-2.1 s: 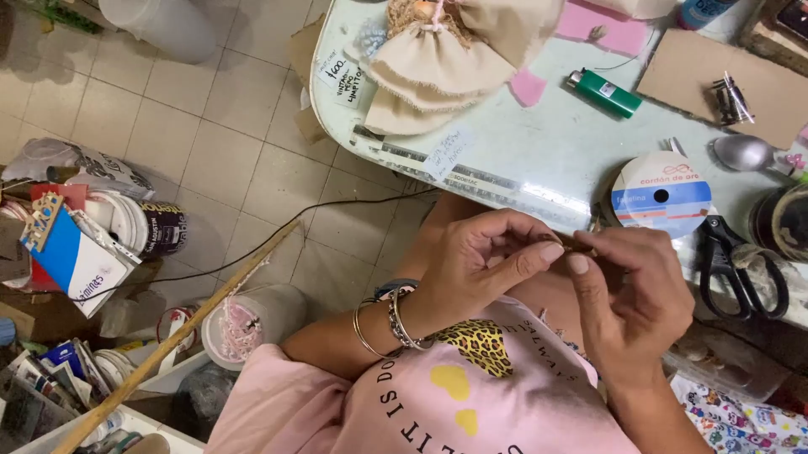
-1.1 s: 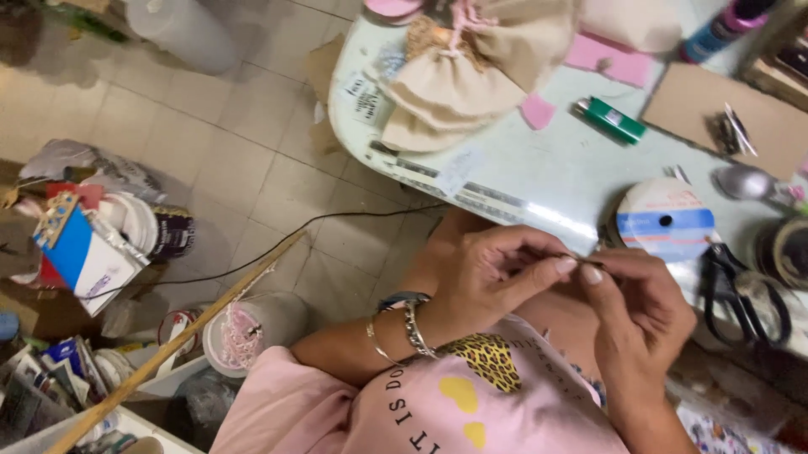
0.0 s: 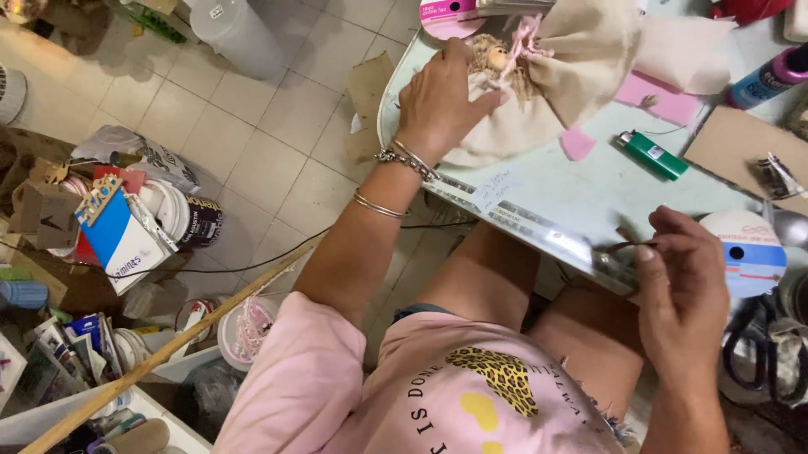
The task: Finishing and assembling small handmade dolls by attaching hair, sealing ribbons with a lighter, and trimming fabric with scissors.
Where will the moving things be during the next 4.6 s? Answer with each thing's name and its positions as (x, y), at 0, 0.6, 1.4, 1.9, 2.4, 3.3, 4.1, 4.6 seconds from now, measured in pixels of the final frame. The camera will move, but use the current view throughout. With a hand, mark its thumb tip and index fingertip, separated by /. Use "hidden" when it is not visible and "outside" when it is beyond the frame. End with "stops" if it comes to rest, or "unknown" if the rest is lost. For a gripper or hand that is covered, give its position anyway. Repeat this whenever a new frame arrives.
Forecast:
brown ribbon bow: (627, 247) (599, 249) (607, 252) (595, 254) (602, 255) (561, 202) (578, 187) (574, 197)
blonde-haired doll in cream dress: (508, 107) (559, 193) (576, 246) (577, 251) (577, 252) (558, 216) (561, 195) (564, 210)
left hand: (497, 92)/(463, 58) (528, 196)/(531, 148) (544, 276)/(565, 190) (571, 258)/(569, 201) (567, 265)/(567, 202) (529, 217)/(542, 166) (549, 207)/(560, 148) (544, 195)/(559, 150)
right hand: (642, 255)/(657, 248) (609, 263)/(616, 253) (598, 259)/(619, 253) (595, 264)/(628, 259) (597, 267)/(655, 242) (645, 249)/(693, 209) (575, 186)/(602, 178) (591, 200)/(602, 195)

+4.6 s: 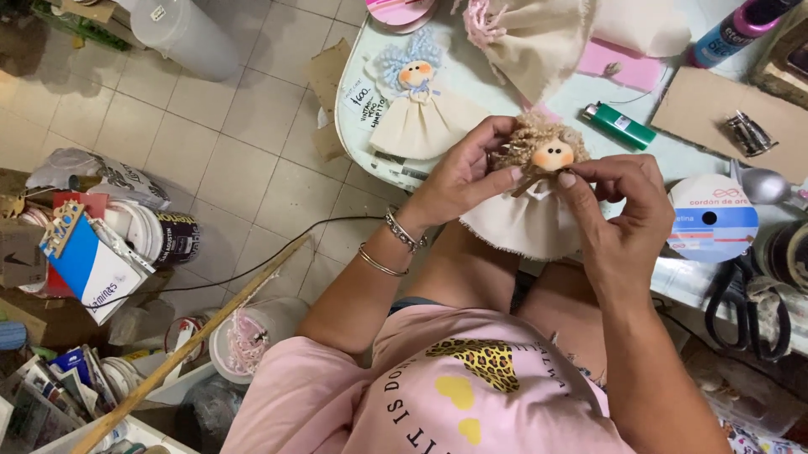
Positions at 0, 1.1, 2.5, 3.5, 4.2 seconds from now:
brown ribbon bow: (545, 178) (539, 185) (550, 167) hidden (558, 296)
blonde-haired doll in cream dress: (537, 192) (529, 194) (557, 167) (479, 219) (535, 276)
pink-haired doll in cream dress: (530, 42) (530, 42) (530, 42) (524, 128) (541, 201)
left hand: (514, 178)/(525, 129) (523, 205)/(519, 133) (427, 128)/(403, 90) (486, 160)/(464, 100) (497, 199)/(482, 158)
right hand: (563, 179)/(573, 172) (543, 186)/(575, 185) (582, 166)/(584, 121) (512, 217)/(494, 195) (592, 285)/(582, 250)

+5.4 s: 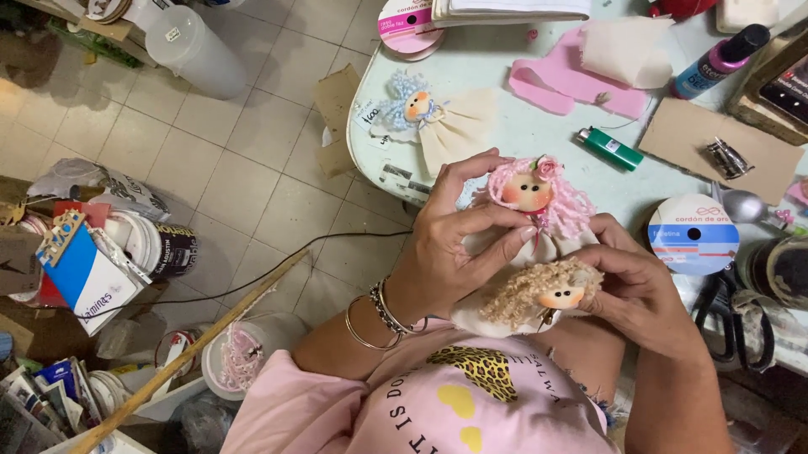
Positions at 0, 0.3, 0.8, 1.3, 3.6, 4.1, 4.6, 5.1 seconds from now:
brown ribbon bow: (548, 317) (553, 315) (555, 314) hidden (557, 172) stops
blonde-haired doll in cream dress: (528, 300) (532, 300) (532, 302) (521, 269) (551, 192) stops
pink-haired doll in cream dress: (537, 221) (537, 219) (536, 220) (497, 197) (592, 275) (578, 279) (592, 306) (583, 306)
pink-handled scissors: hidden hidden hidden hidden hidden hidden (761, 390) (598, 345)
left hand: (525, 240)/(526, 222) (526, 241)/(524, 225) (528, 241)/(526, 224) (472, 202)/(480, 185) (567, 295)/(571, 285) (567, 302)/(568, 285) (571, 316)/(576, 305) (566, 322)/(573, 308)
right hand: (577, 298)/(567, 270) (579, 298)/(570, 266) (575, 296)/(562, 263) (585, 276)/(561, 245) unknown

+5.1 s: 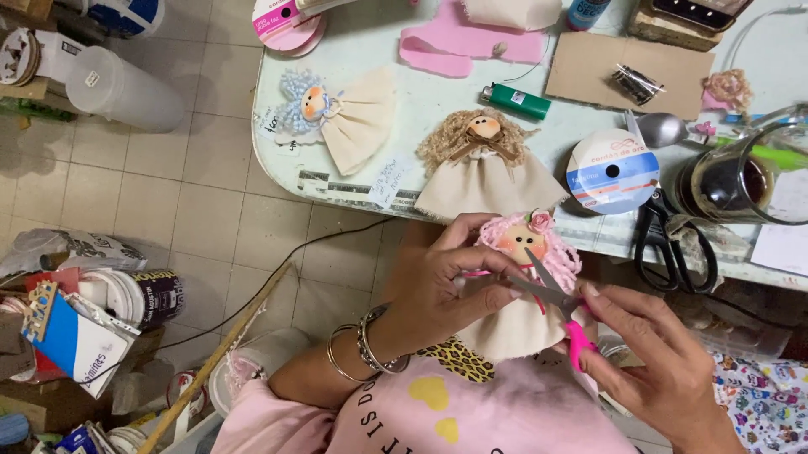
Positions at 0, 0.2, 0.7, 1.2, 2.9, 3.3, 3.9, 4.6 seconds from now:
pink-haired doll in cream dress: (520, 284) (523, 283) (522, 284) (524, 279) (522, 259) (523, 258) (524, 263) (527, 263)
pink-handled scissors: (564, 310) (564, 310) (565, 309) (756, 346) hidden hidden hidden hidden
left hand: (513, 301)/(519, 284) (515, 300)/(521, 283) (516, 303)/(522, 287) (511, 294)/(515, 279) (516, 286)/(519, 264) (521, 285)/(521, 263) (521, 288)/(524, 267) (524, 292)/(524, 272)
right hand: (576, 349)/(593, 292) (578, 349)/(591, 292) (579, 346)/(589, 295) (697, 337)/(733, 317) unknown

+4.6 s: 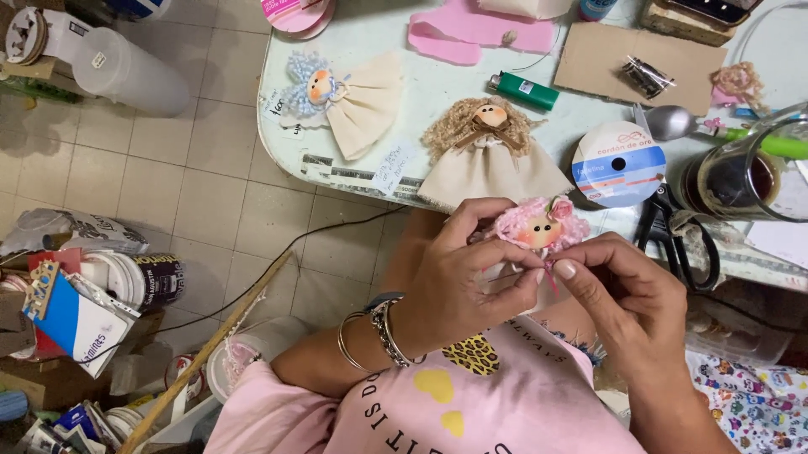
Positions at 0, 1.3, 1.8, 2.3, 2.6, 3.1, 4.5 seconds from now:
left hand: (534, 281)/(534, 260) (525, 278)/(526, 262) (525, 282)/(527, 264) (530, 280)/(531, 264) (535, 276)/(535, 260) (531, 276)/(532, 259) (530, 257)/(528, 258)
right hand: (562, 273)/(561, 270) (554, 274)/(551, 274) (560, 276)/(561, 255) (563, 275)/(563, 260) (562, 275)/(560, 279) (579, 281)/(570, 263) (556, 257)/(557, 276)

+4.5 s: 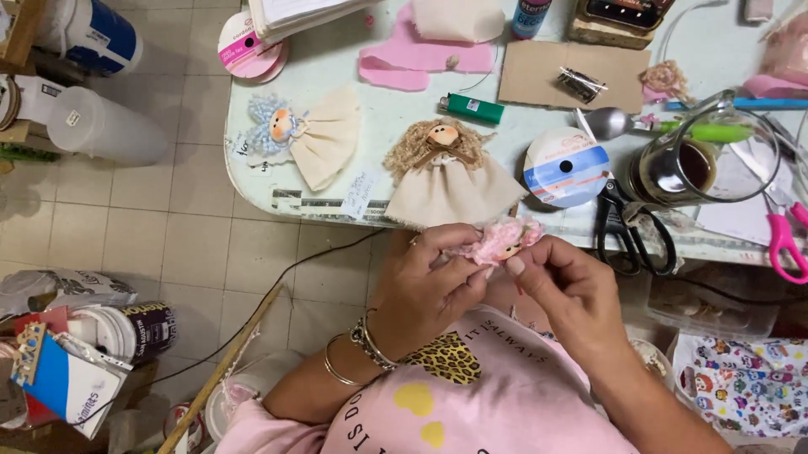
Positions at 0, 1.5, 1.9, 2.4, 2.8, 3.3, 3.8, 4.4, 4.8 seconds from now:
pink-haired doll in cream dress: (499, 252) (500, 259) (495, 256) (493, 257) (507, 241) (492, 281) (560, 276) (476, 213) (473, 215)
blue-haired doll in cream dress: (307, 134) (307, 134) (307, 134) (307, 134) (307, 134) (307, 134) (307, 134) (320, 150) (389, 184)
left hand: (484, 267)/(482, 268) (488, 280)/(483, 260) (466, 274)/(478, 250) (445, 280)/(458, 253) (424, 272)/(420, 223) (436, 274)/(436, 249) (331, 199)/(305, 188) (317, 176)/(299, 158) (391, 215)/(371, 206)
right hand: (511, 264)/(516, 282) (523, 274)/(522, 267) (534, 268)/(532, 252) (547, 268)/(557, 220) (546, 241)/(552, 216) (538, 268)/(527, 239) (582, 249)/(592, 237) (525, 197)/(526, 172) (515, 197)/(525, 179)

